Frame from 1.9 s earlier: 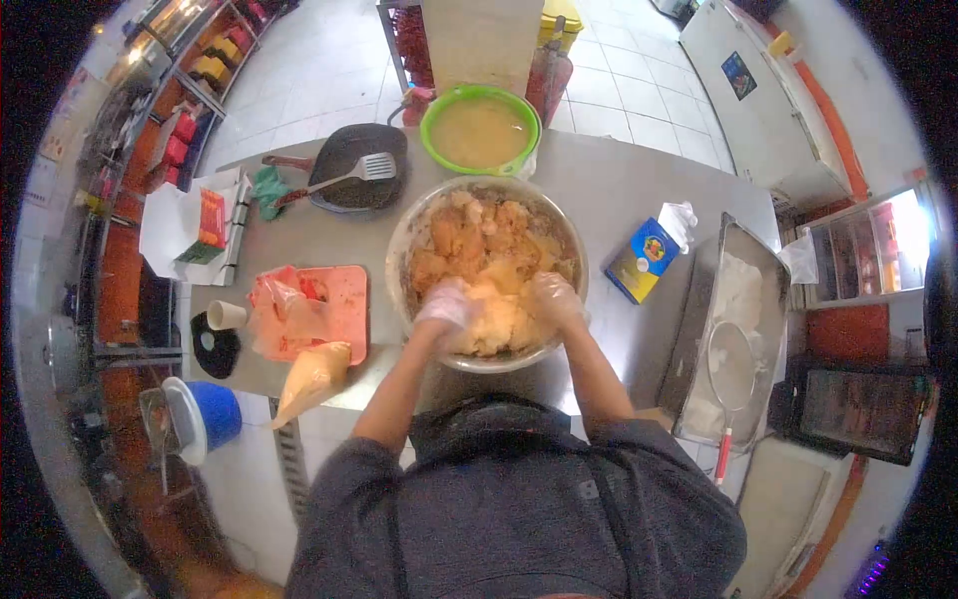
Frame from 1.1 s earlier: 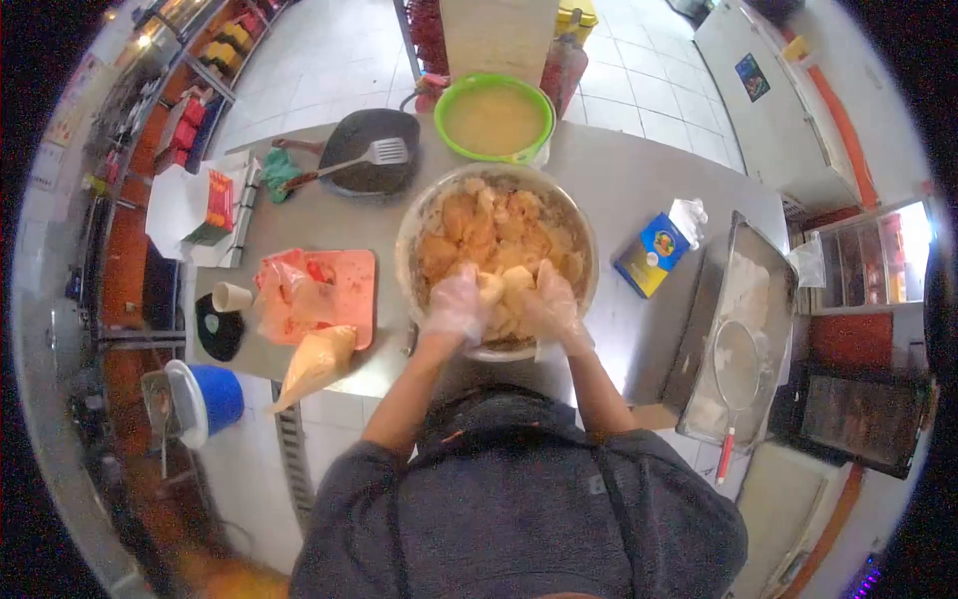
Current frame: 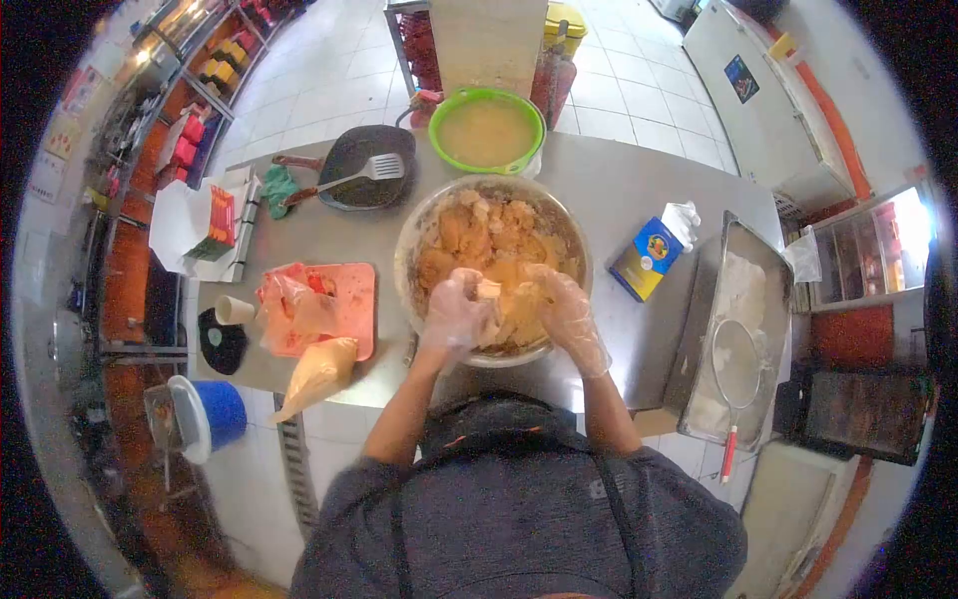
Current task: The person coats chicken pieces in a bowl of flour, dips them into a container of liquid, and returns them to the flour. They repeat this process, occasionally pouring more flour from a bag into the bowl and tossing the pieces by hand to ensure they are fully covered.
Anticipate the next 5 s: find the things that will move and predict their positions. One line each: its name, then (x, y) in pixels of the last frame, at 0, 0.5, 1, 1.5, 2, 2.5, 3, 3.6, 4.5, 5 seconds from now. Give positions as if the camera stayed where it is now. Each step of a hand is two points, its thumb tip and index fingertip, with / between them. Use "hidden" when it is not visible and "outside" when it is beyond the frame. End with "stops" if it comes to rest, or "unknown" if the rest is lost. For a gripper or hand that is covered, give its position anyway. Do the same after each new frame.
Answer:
floured chicken piece: (518, 294) (504, 284) (526, 220) (470, 132) (490, 122) (498, 130) (455, 116) (456, 125) (432, 253) (432, 253)
left hand: (491, 294)/(479, 282) (508, 294)/(483, 267) (492, 321)/(476, 298) (484, 313)/(474, 305) (485, 311)/(475, 307) (483, 309)/(476, 310) (486, 314)/(478, 306) (482, 308)/(476, 308) (492, 309)/(476, 301) (483, 303)/(478, 310)
right hand: (535, 299)/(530, 272) (520, 302)/(505, 272) (550, 200)/(544, 182) (498, 101)/(495, 95) (491, 122)/(495, 118) (500, 107)/(506, 105) (476, 77)/(485, 77) (480, 95)/(482, 91) (527, 257)/(537, 255) (526, 272)/(534, 267)

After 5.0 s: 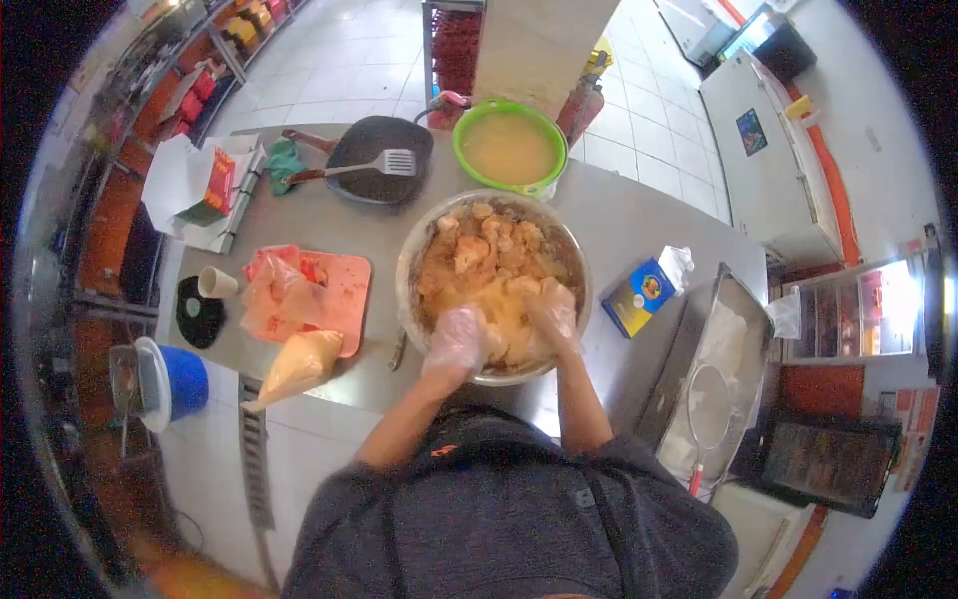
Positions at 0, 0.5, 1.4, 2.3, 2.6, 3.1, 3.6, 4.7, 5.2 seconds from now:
floured chicken piece: (519, 294) (503, 310) (503, 290) (517, 295) (520, 284) (516, 144) (518, 152) (512, 131) (523, 198)
left hand: (480, 319)/(473, 325) (472, 331)/(466, 325) (453, 313)/(451, 307) (468, 299)/(449, 282) (488, 335)/(480, 327) stops
right hand: (527, 295)/(535, 290) (511, 316)/(519, 298) (508, 292)/(506, 286) (519, 306)/(519, 284) (534, 280)/(532, 260) (520, 135)/(516, 122) (508, 149)/(511, 143) (521, 112)/(522, 111) (538, 176)/(532, 170)

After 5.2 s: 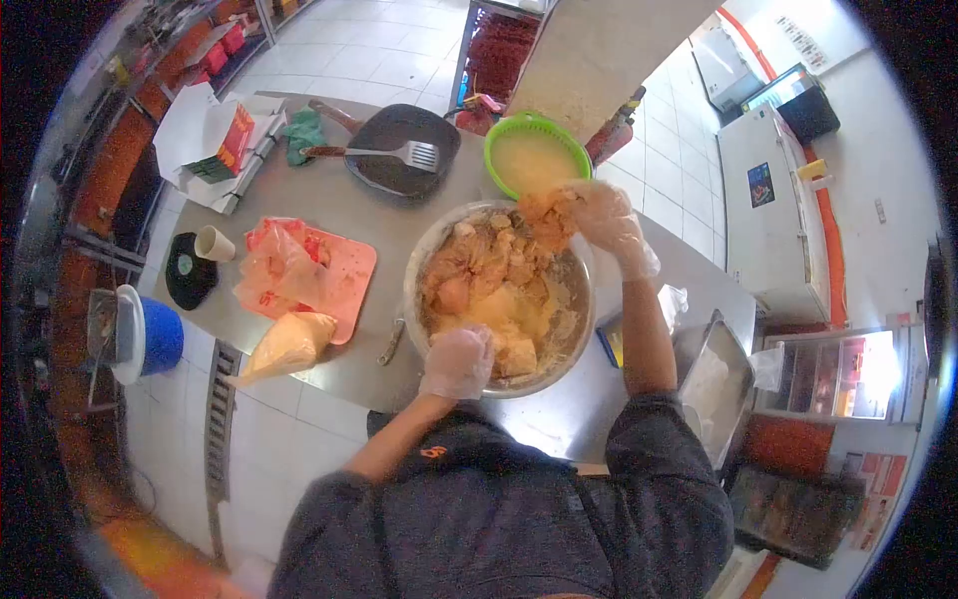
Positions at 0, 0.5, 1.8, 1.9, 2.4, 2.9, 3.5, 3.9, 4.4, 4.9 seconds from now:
floured chicken piece: (546, 217) (546, 285) stops
floured chicken piece: hidden hidden (496, 335) (496, 339) (497, 342) (491, 329) (486, 328) (509, 320) (505, 327) (524, 329)
left hand: (491, 342)/(480, 344) (483, 353)/(472, 343) (496, 349)/(509, 330) (494, 349)/(507, 331) (494, 348)/(503, 337) (486, 331)/(473, 313) (471, 332)/(463, 311) (490, 338)/(483, 319) (494, 347)/(488, 318) (476, 327)/(466, 303)
right hand: (567, 200)/(562, 192) (552, 278)/(549, 260) (520, 337)/(524, 316) (517, 348)/(517, 318) (506, 368)/(514, 335) (497, 353)/(501, 330) (506, 337)/(512, 325) (513, 330)/(518, 305) (508, 342)/(510, 316) (530, 336)/(534, 312)

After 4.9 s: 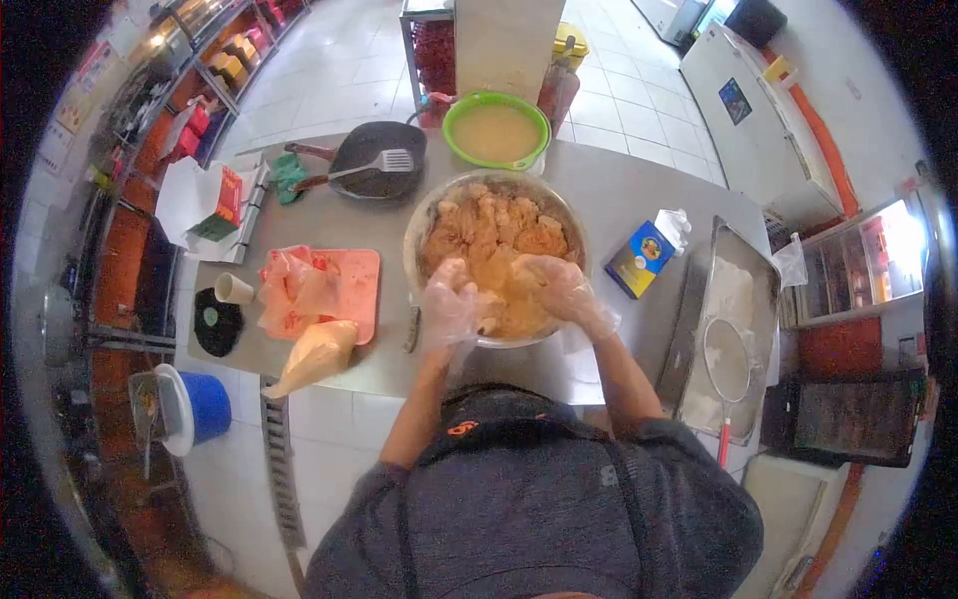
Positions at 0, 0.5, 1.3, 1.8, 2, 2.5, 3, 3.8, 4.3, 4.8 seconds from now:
floured chicken piece: (522, 276) (511, 124) (510, 133) (500, 127) (494, 128) (507, 119) (523, 210) (512, 221) stops
floured chicken piece: hidden hidden hidden hidden hidden hidden hidden (503, 307) (515, 294) (517, 282)
left hand: (476, 286)/(462, 267) (486, 299)/(477, 295) (485, 297)/(476, 296) (486, 297)/(477, 295) (486, 298)/(477, 295) (487, 297)/(479, 297) (485, 295)/(476, 295) (478, 312)/(469, 299) (488, 301)/(477, 282) (486, 311)/(477, 295)
right hand: (527, 277)/(525, 256) (505, 112)/(517, 98) (498, 129)/(507, 125) (485, 118)/(500, 114) (485, 113)/(500, 108) (499, 90)/(518, 82) (524, 183)/(530, 170) (499, 316)/(501, 300) (521, 300)/(521, 279) (517, 294)/(514, 273)

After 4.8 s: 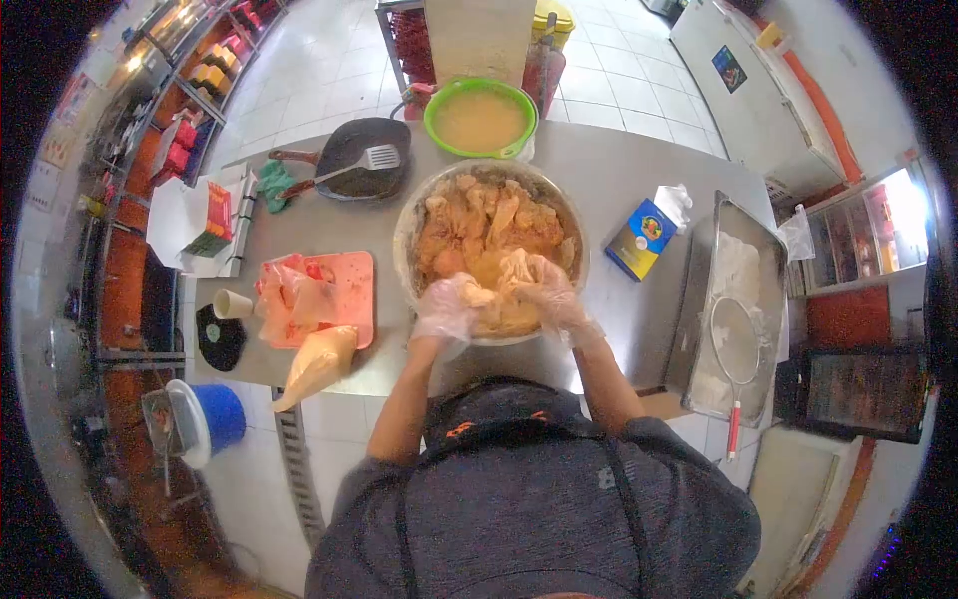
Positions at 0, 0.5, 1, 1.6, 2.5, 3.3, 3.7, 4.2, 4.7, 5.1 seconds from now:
floured chicken piece: (512, 276) (503, 268) (514, 249) (506, 120) (504, 118) (496, 126) (519, 229) (537, 270) stops
floured chicken piece: hidden hidden hidden hidden hidden hidden hidden (498, 312) (499, 294) (475, 299)
left hand: (482, 307)/(472, 291) (480, 275)/(474, 261) (506, 263)/(495, 232) (491, 289)/(481, 276) (479, 287)/(473, 295) (481, 293)/(473, 289) (470, 313)/(465, 303) (482, 305)/(478, 301) (490, 307)/(475, 297) (456, 275)/(444, 260)
right hand: (512, 288)/(508, 266) (513, 278)/(509, 241) (511, 269)/(501, 243) (495, 105)/(495, 97) (483, 87)/(487, 81) (485, 93)/(494, 87) (531, 209)/(519, 197) (506, 309)/(506, 306) (516, 291)/(517, 285) (480, 301)/(471, 300)

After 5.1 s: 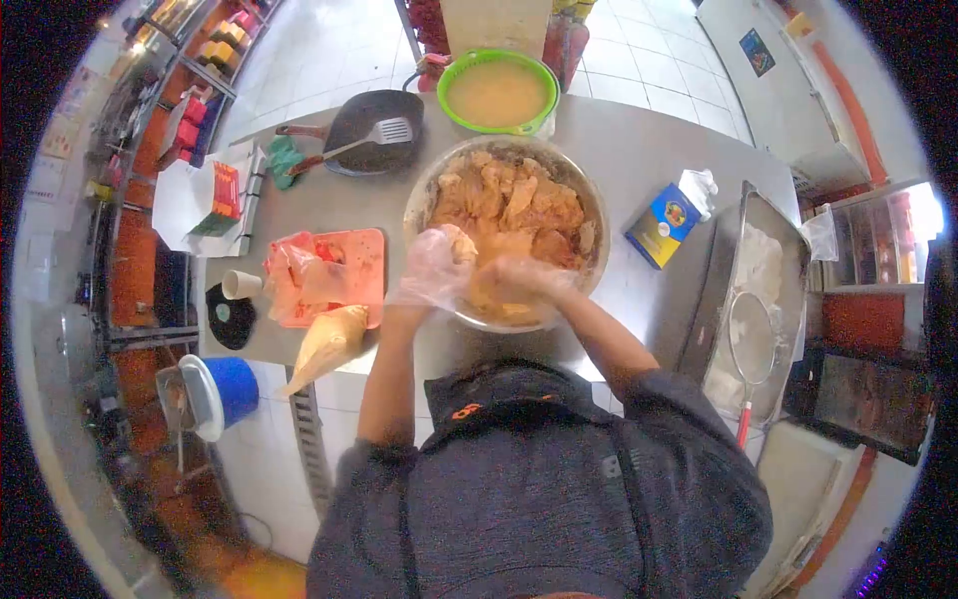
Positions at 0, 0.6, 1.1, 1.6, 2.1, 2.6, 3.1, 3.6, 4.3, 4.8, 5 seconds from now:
floured chicken piece: (488, 282) (487, 286) (492, 269) (498, 249) (492, 254) (528, 247) (495, 88) (512, 87) (484, 71) (500, 168) (499, 184)
left hand: (468, 260)/(455, 243) (454, 255)/(440, 248) (460, 256)/(453, 260) (454, 262)/(451, 263) (488, 274)/(487, 263) (470, 257)/(464, 244) (487, 270)/(482, 264) (490, 269)/(485, 267) (490, 269)/(484, 267) (505, 282)/(494, 284) (510, 298)/(502, 301)
right hand: (493, 284)/(483, 282) (487, 287)/(486, 279) (482, 291)/(471, 263) (509, 269)/(509, 259) (486, 272)/(486, 234) (531, 238)/(517, 218) (495, 76)/(493, 64) (506, 92)/(509, 82) (489, 51)/(489, 42) (518, 146)/(503, 123) (532, 179)/(528, 155)

